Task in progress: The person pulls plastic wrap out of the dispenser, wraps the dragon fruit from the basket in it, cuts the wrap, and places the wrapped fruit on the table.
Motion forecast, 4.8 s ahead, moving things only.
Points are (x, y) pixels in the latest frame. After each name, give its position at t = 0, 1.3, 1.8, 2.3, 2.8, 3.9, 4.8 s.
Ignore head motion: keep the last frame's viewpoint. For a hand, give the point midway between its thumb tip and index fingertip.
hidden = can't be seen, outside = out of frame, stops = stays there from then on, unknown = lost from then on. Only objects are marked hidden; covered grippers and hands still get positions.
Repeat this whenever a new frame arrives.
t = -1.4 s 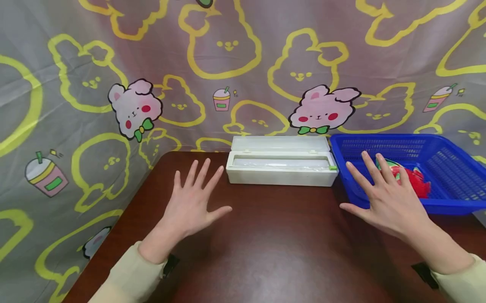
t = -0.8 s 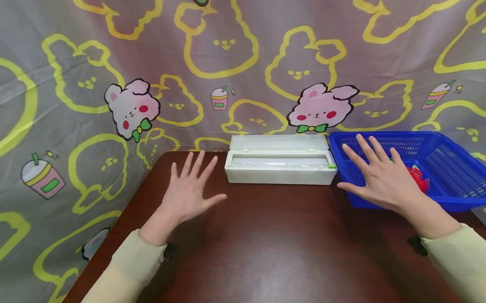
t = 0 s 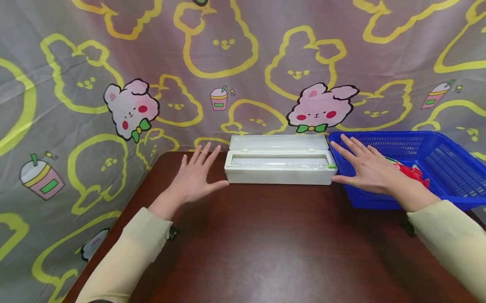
left hand: (223, 164) (225, 161) (230, 164) (232, 163) (235, 163) (236, 162) (235, 156)
right hand: (333, 161) (323, 163) (323, 162) (318, 165) (321, 166) (323, 161) (322, 154)

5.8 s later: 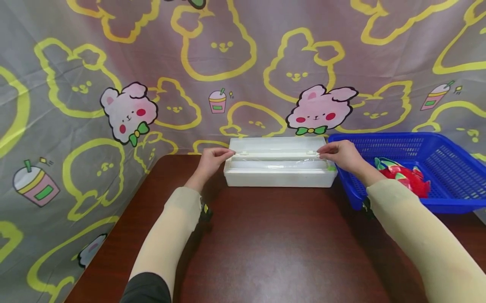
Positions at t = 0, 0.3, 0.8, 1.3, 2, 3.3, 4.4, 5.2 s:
clear plastic wrap sheet: (277, 161) (278, 160) (278, 160) (278, 158) (279, 156) (279, 151) (279, 140) (280, 133)
left hand: (233, 153) (234, 152) (232, 150) (232, 148) (231, 145) (225, 142) (220, 121) (217, 110)
right hand: (320, 155) (320, 152) (321, 148) (322, 146) (326, 144) (331, 135) (340, 117) (344, 107)

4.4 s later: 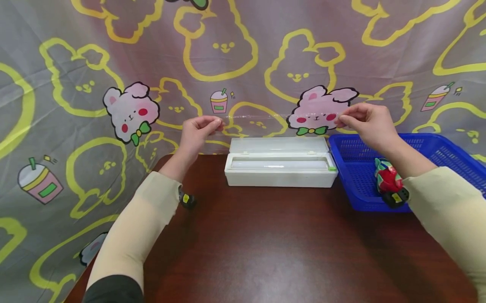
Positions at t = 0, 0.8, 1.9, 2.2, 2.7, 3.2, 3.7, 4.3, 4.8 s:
clear plastic wrap sheet: (279, 140) (281, 133) (282, 126) (282, 123) (283, 120) (284, 115) (285, 111) (285, 105) (286, 100)
left hand: (221, 121) (218, 110) (215, 94) (214, 90) (211, 84) (210, 77) (209, 69) (203, 59) (200, 51)
right hand: (341, 118) (345, 107) (351, 92) (353, 88) (357, 80) (363, 73) (368, 64) (375, 50) (380, 38)

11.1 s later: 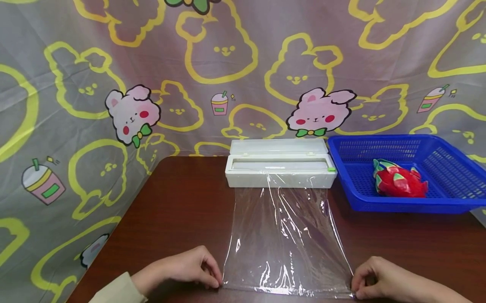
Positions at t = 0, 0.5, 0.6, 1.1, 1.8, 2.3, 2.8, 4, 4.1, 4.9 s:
left hand: (219, 288) (216, 275) (220, 266) (236, 254) stops
right hand: (358, 296) (362, 300) (361, 297) (358, 288) (359, 266) (367, 244) (371, 228) (385, 181) (385, 178) (394, 165)

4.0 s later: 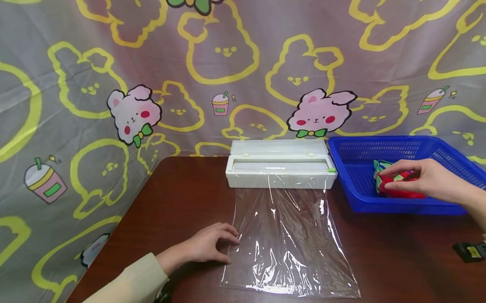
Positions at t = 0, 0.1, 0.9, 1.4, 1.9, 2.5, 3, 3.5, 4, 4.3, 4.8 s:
red and green plush dragon fruit: (400, 181) (400, 181) (400, 181) (400, 181) (400, 181) (400, 180) (399, 180) (398, 179) (400, 172) (403, 166) (401, 158)
right hand: (385, 182) (386, 179) (394, 166) (394, 168) (391, 173) (390, 177) (391, 176) (394, 172) (395, 165) (402, 156) (403, 149)

